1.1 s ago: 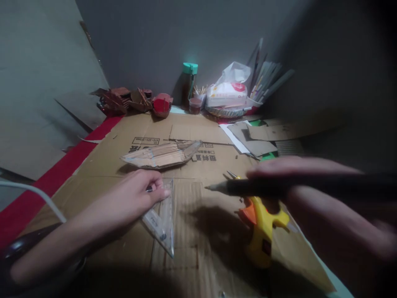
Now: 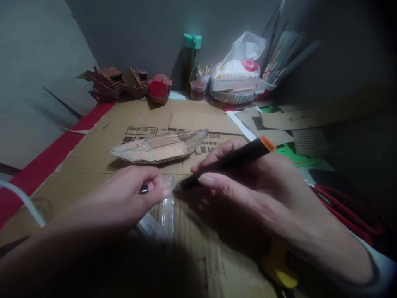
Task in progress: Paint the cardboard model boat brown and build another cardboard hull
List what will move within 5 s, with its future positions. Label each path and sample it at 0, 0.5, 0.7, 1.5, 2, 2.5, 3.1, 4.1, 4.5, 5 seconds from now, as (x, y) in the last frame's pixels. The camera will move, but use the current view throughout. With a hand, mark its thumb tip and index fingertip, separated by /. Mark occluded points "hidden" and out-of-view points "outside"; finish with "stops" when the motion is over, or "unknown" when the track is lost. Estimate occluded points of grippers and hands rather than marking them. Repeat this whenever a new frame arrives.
clear plastic set square: (162, 215) (162, 215) (162, 214) (162, 216) (160, 220) (157, 223) (156, 225) (157, 221) stops
black marker pen with orange end: (225, 164) (222, 164) (221, 164) (222, 166) (224, 169) (222, 170) (221, 170) (222, 170) (218, 174) (220, 175)
right hand: (198, 177)/(202, 177) (199, 177)/(204, 176) (198, 175)/(205, 176) (198, 179)/(205, 176) (197, 188)/(201, 176) (197, 189)/(203, 177) (199, 181)/(200, 175) (200, 179)/(198, 178) (195, 184)/(198, 186) (196, 185)/(198, 180)

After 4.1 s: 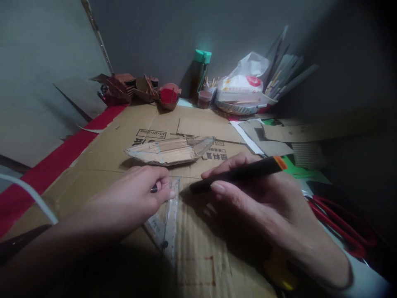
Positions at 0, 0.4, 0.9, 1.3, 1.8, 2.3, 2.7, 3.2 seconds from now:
black marker pen with orange end: (233, 175) (230, 178) (231, 179) (231, 180) (233, 184) (235, 191) stops
right hand: (213, 182)/(210, 181) (208, 186)/(210, 188) (209, 187)/(210, 183) (208, 190)/(210, 183) (207, 194)/(206, 185) (206, 199)/(206, 193) (205, 203)/(205, 195) (203, 203)/(204, 191)

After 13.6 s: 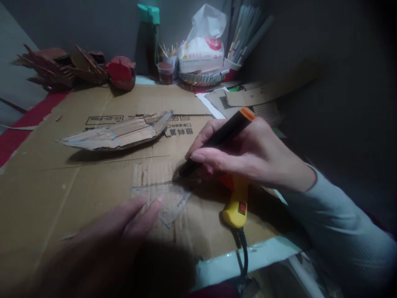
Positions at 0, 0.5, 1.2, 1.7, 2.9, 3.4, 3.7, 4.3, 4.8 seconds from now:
clear plastic set square: (165, 201) (162, 203) (158, 207) (151, 212) (156, 213) (157, 211) stops
black marker pen with orange end: (215, 145) (216, 139) (197, 185) (207, 212) (264, 131) (254, 138) (251, 140) (240, 149) (223, 162)
small black pen cap: hidden hidden (113, 228) hidden (111, 220) (117, 217) (118, 217) (122, 217) (123, 219)
right hand: (188, 157)/(192, 159) (192, 149)/(193, 149) (195, 203)/(195, 214) (218, 261)/(191, 255) (257, 110)/(220, 128) (243, 120)/(211, 137) (237, 124)/(209, 140) (220, 146)/(214, 147) (208, 163)/(206, 161)

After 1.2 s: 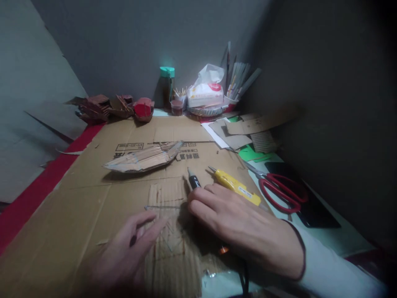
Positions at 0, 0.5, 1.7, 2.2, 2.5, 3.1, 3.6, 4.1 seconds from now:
black marker pen with orange end: (203, 204) (210, 224) (247, 167) (241, 170) (239, 171) (233, 177) (222, 186) (218, 186)
small black pen cap: (133, 240) hidden (137, 229) (141, 228) (142, 228) stops
right hand: (201, 219)/(201, 229) (216, 256)/(198, 260) (239, 154)/(218, 162) (232, 159)/(212, 168) (228, 161)/(210, 169) (219, 174)/(215, 174) (210, 187)/(209, 185) (205, 187)/(204, 186)

